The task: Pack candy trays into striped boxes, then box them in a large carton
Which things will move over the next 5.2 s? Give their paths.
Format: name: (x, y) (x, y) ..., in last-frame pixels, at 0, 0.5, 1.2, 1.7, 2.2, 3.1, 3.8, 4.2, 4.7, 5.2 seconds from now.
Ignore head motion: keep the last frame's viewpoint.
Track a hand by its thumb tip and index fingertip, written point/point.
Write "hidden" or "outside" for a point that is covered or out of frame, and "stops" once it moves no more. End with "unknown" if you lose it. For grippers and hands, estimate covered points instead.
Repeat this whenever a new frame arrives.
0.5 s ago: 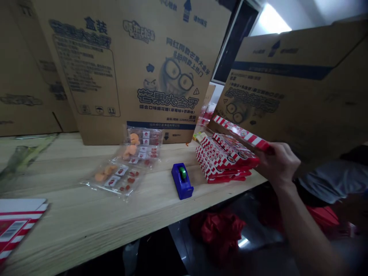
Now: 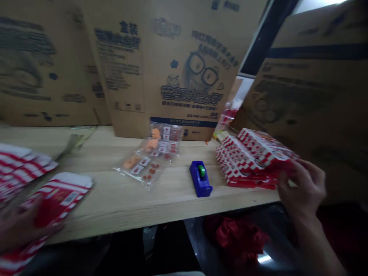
red and white striped box: (267, 149) hidden hidden (229, 150) stops
red and white striped box: (33, 225) (31, 226) (91, 212) (130, 219) (135, 224) (142, 245) (149, 249) (149, 255) (151, 252) (153, 256)
right hand: (282, 172)/(288, 159) (159, 200)/(155, 196) (98, 225)/(103, 203) (139, 222)/(138, 204) (147, 210)/(147, 206) (158, 209)/(161, 194) (165, 205)/(162, 200) (166, 210)/(163, 209) (166, 207)/(168, 204) (169, 218)/(167, 211)

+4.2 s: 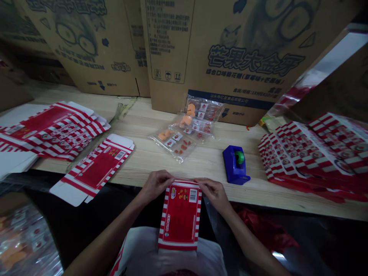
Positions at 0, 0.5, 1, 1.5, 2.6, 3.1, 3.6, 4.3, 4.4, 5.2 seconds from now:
red and white striped box: (181, 215) (183, 214) (184, 217) (185, 214) (163, 222) (169, 219) (159, 194) (152, 174) (153, 172) (158, 173)
clear-wrapped candy tray: (173, 141) (173, 141) (173, 141) (173, 141) (173, 141) (173, 141) (173, 141) (189, 133) (199, 146) (200, 168)
left hand: (174, 180)/(176, 183) (178, 178)/(176, 180) (177, 184)/(176, 185) (182, 184)/(179, 180) (193, 190)/(191, 188) (188, 192)/(189, 192) unknown
right hand: (198, 185)/(194, 183) (198, 183)/(200, 180) (200, 192)/(199, 186) (244, 171)/(243, 173) (192, 194)/(198, 198) (195, 198)/(190, 198) (170, 146)/(168, 142) (200, 133)/(189, 119) (210, 139)/(198, 123) (191, 168)/(178, 165)

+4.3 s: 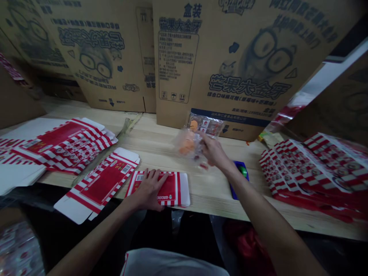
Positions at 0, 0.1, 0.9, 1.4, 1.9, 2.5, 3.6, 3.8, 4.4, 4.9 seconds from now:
red and white striped box: (158, 189) (159, 187) (164, 188) (169, 191) (185, 218) (187, 241) (186, 242) (186, 242) (190, 243) (192, 241)
clear-wrapped candy tray: (194, 149) (204, 161) (205, 183) (200, 189) hidden hidden hidden hidden hidden hidden
left hand: (161, 207)/(168, 174) (163, 203)/(167, 172) (174, 204)/(173, 172) (178, 206)/(177, 174) (185, 203)/(176, 178) (180, 204)/(177, 208) (180, 200)/(177, 202) (181, 203)/(181, 203) (187, 205)/(185, 208) (188, 203)/(186, 208)
right hand: (205, 148)/(195, 135) (214, 155)/(203, 140) (196, 184)/(183, 180) (203, 182)/(201, 175) (201, 198)/(208, 193) (203, 205)/(204, 211) (199, 199)/(200, 203) (201, 205)/(201, 205) (217, 207)/(215, 204) (249, 187)/(247, 189)

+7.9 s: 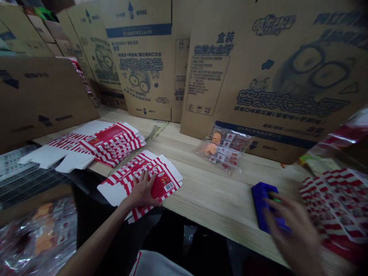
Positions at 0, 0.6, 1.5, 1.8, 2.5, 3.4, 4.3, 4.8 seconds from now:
red and white striped box: (154, 188) (152, 194) (203, 230) (203, 226) (202, 244) (210, 246) (219, 247) (236, 250)
red and white striped box: (159, 163) (154, 165) (146, 181) stops
left hand: (159, 205)/(155, 174) (156, 214)/(160, 176) (195, 208)/(194, 213) (195, 219)/(195, 216) (192, 203)/(192, 200) (194, 209)/(195, 211) (194, 212)/(195, 211) (202, 213)/(201, 211)
right hand: (259, 205)/(258, 197) (169, 173)/(172, 178) (220, 210)/(218, 204) unknown

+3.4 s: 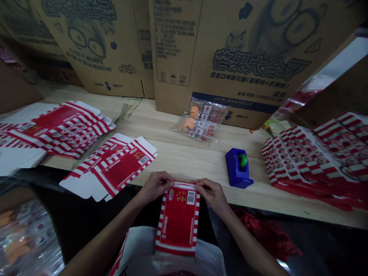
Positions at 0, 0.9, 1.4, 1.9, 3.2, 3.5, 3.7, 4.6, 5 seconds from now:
red and white striped box: (179, 219) (181, 219) (184, 217) (180, 210) (167, 193) (159, 163) (161, 161) (155, 178) (157, 179)
clear-wrapped candy tray: (199, 128) (199, 128) (199, 128) (199, 128) (199, 128) (195, 127) (195, 128) (203, 168) (201, 166)
left hand: (174, 183)/(175, 184) (174, 185)/(175, 184) (181, 185)/(181, 183) (180, 173)/(178, 169) (156, 158)/(157, 155) (136, 176)/(130, 166) (155, 176)/(150, 153) (161, 191)/(163, 162) (165, 195)/(166, 165)
right hand: (196, 186)/(194, 187) (201, 191)/(198, 187) (245, 173)/(244, 176) (248, 187)/(245, 190) (183, 156)/(184, 160) (189, 121)/(190, 119) (189, 116)/(191, 114) (184, 157)/(177, 156) (183, 161)/(178, 162)

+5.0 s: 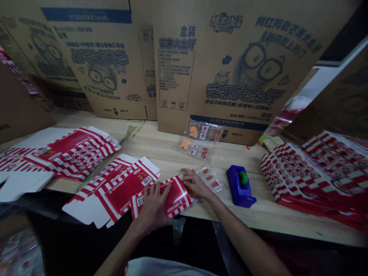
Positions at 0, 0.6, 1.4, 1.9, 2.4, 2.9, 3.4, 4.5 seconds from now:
red and white striped box: (161, 199) (166, 202) (186, 243) (185, 246) (185, 246) (186, 246) (187, 242) (192, 253)
left hand: (169, 217)/(169, 184) (180, 211)/(174, 180) (182, 218)/(180, 207) (176, 206)/(175, 198) (179, 206)/(181, 206) (179, 205)/(180, 211) (182, 209)/(181, 212) (190, 208)/(188, 212)
right hand: (185, 180)/(181, 181) (195, 189)/(197, 184) (203, 212)/(201, 211) (202, 209)/(199, 206) (197, 208)/(197, 207) (199, 208)/(199, 211) (231, 207)/(230, 199) (231, 209)/(232, 214)

